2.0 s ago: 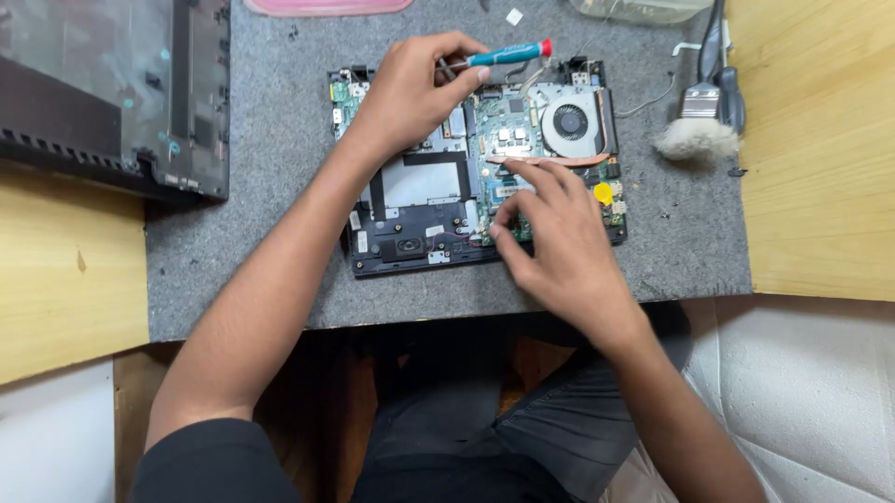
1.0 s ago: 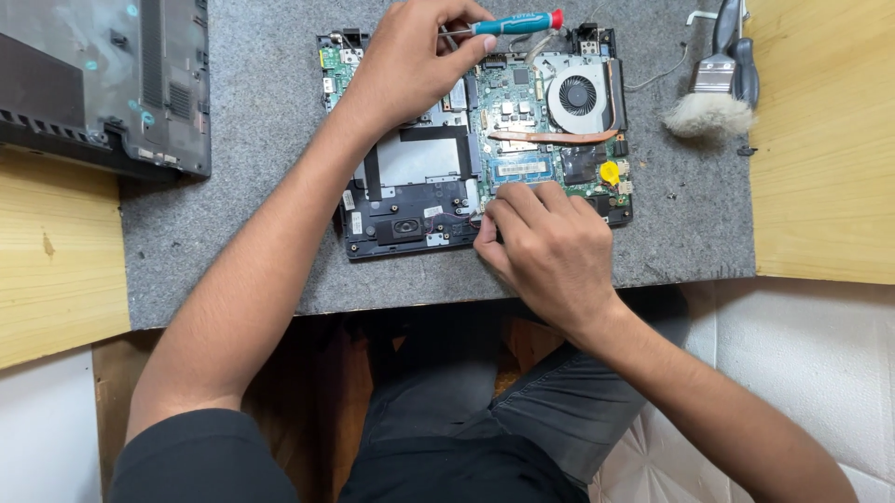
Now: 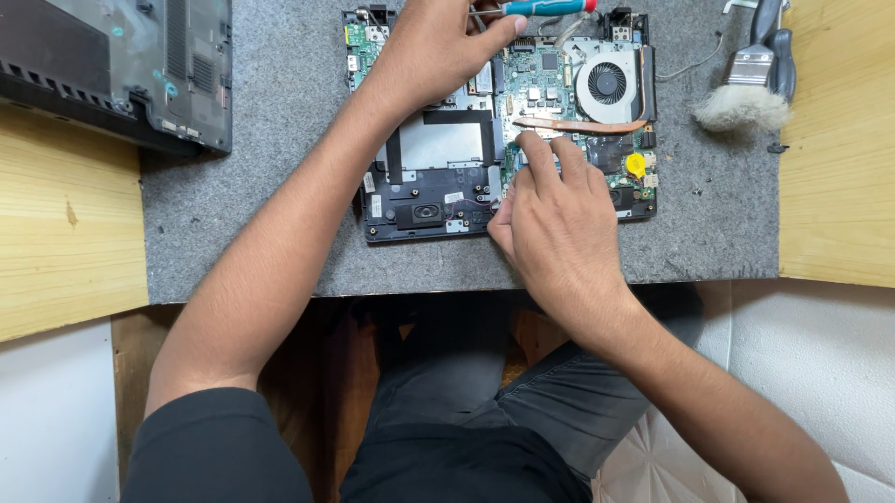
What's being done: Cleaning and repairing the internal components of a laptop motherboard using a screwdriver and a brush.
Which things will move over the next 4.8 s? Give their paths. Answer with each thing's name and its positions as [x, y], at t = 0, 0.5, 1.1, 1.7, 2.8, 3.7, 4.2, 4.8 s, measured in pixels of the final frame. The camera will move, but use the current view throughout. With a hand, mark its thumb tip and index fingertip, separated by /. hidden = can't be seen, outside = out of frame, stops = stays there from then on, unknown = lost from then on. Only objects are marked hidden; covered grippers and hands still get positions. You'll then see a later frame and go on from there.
teal screwdriver with red cap: [538, 7] [538, 7] [535, 12] hidden outside [545, 33] stops
left hand: [519, 22]/[503, 13] [520, 20]/[499, 19] [520, 21]/[500, 25] [519, 18]/[488, 37] [535, 9]/[531, 20] [528, 47]/[525, 31] [530, 48]/[529, 29] [534, 46]/[534, 29]
right hand: [513, 199]/[528, 191] [521, 197]/[533, 187] [512, 197]/[522, 197] [507, 197]/[522, 202] [547, 188]/[548, 166] [592, 139]/[586, 129] stops

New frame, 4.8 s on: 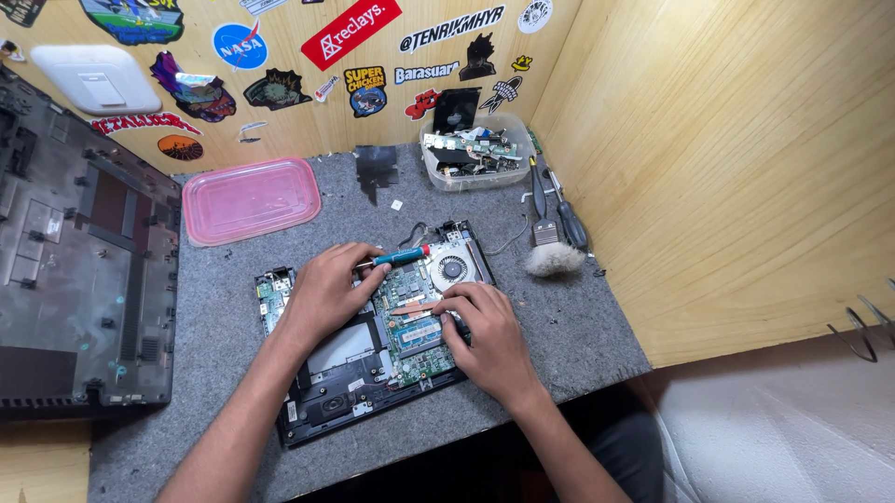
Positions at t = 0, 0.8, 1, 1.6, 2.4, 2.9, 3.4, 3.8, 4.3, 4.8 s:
teal screwdriver with red cap: [394, 258] [393, 251] [390, 247] [438, 272] [465, 251] [475, 244] [478, 255] [474, 254] [468, 256] [472, 261]
left hand: [384, 268]/[383, 257] [377, 267]/[381, 248] [377, 264]/[368, 250] [419, 286]/[399, 265] [375, 264]/[375, 253] stops
right hand: [445, 319]/[435, 313] [443, 317]/[435, 314] [443, 318]/[434, 313] [440, 320]/[453, 250] [464, 241]/[470, 246] [478, 234]/[480, 238] [478, 251]/[482, 252] [474, 246]/[477, 249] [467, 251]/[468, 251] [479, 256]/[476, 252]

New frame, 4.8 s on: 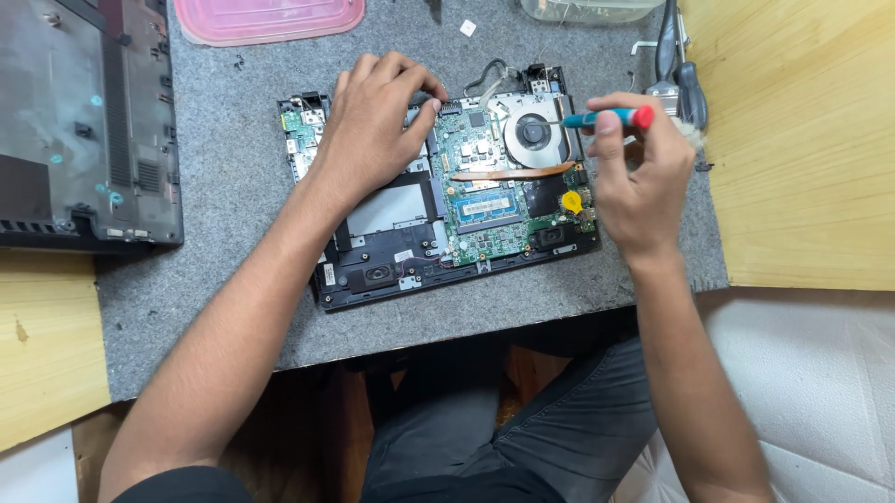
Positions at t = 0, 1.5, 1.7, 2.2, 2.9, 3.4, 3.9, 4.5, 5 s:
teal screwdriver with red cap: [587, 120] [610, 144] [616, 166] [624, 142] [613, 150] [614, 145] [613, 140] [617, 229] [609, 238]
left hand: [437, 104]/[437, 100] [436, 103]/[439, 97] [436, 102]/[439, 98] [436, 103]/[439, 99] [437, 104]/[440, 99] [435, 104]/[436, 98] [436, 102]/[437, 97] [346, 40]/[364, 41] [341, 42]/[356, 43]
right hand: [605, 112]/[593, 109] [640, 142]/[617, 138] [661, 151]/[629, 156] [656, 142]/[635, 137] [644, 143]/[621, 144] [652, 138]/[628, 138] [641, 135]/[626, 133] [647, 228]/[628, 224] [637, 228]/[611, 232]

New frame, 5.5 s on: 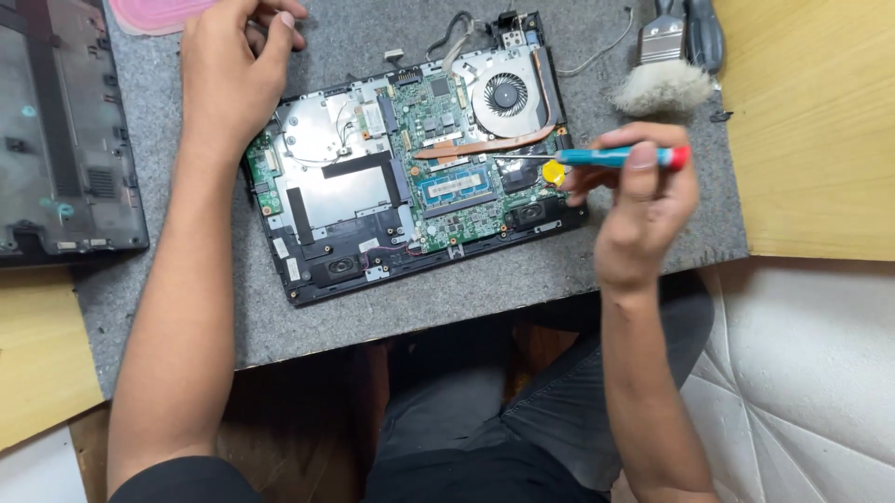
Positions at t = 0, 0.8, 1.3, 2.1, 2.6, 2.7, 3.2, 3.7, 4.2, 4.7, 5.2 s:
teal screwdriver with red cap: [596, 158] [566, 172] [568, 172] [556, 175] [581, 168] [589, 172] [571, 180] [566, 182] [566, 186] [572, 189] [670, 108]
left hand: [278, 18]/[301, 17] [260, 15]/[264, 8] [268, 20]/[270, 0] [274, 26]/[266, 3] [270, 22]/outside [271, 21]/outside outside unknown
right hand: [640, 148]/[612, 146] [603, 175]/[585, 160] [603, 174]/[585, 161] [599, 174]/[584, 161] [615, 174]/[593, 161] [623, 173]/[597, 162] [626, 173]/[596, 167] [621, 173]/[593, 165] [605, 174]/[576, 172] [601, 177]/[570, 174] [719, 95]/[661, 94]

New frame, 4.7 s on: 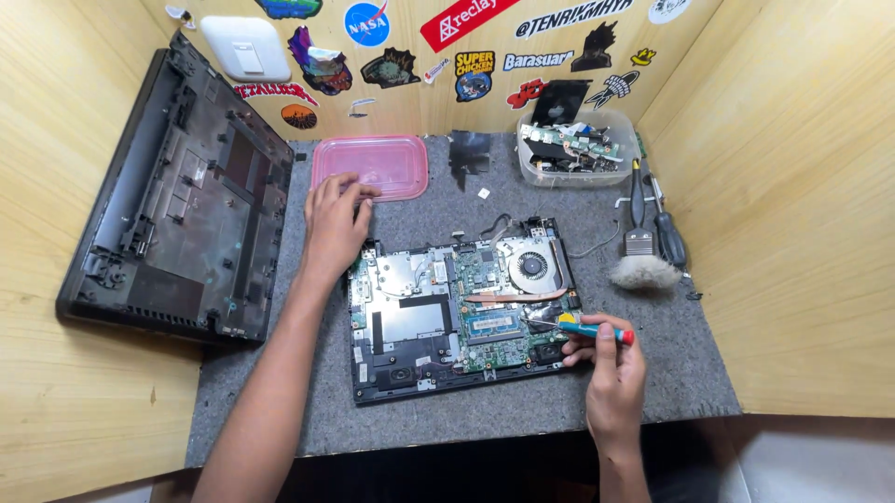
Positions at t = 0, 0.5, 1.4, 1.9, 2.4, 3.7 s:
teal screwdriver with red cap: [583, 328] [637, 280] [441, 190] stops
black-handled brush with white bristles: [639, 238] [639, 238] [639, 238] [622, 211] [556, 217] [610, 309]
right hand: [605, 324]/[583, 321] [671, 277]/[638, 273] [591, 165]/[611, 157] [601, 203]/[629, 193] [535, 220]/[559, 214] [584, 309]/[590, 311]

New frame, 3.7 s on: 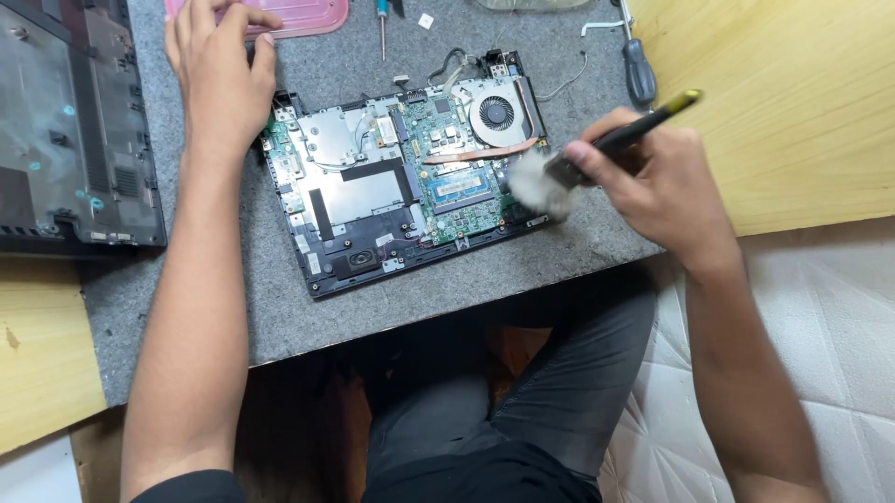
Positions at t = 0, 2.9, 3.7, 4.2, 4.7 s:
black-handled brush with white bristles: [594, 151] [552, 124] [594, 82] [517, 131] [528, 80]
opened laptop with exposed motherboard: [417, 175] [433, 182] [438, 175] stops
left hand: [266, 37]/[271, 27] [489, 192]/[478, 97] [326, 34]/[301, 60] [337, 42]/[333, 64] [349, 68]/[346, 57]
right hand: [569, 153]/[573, 157] [547, 112]/[542, 106] [613, 51]/[612, 88] [499, 110]/[515, 130] [543, 46]/[548, 62]

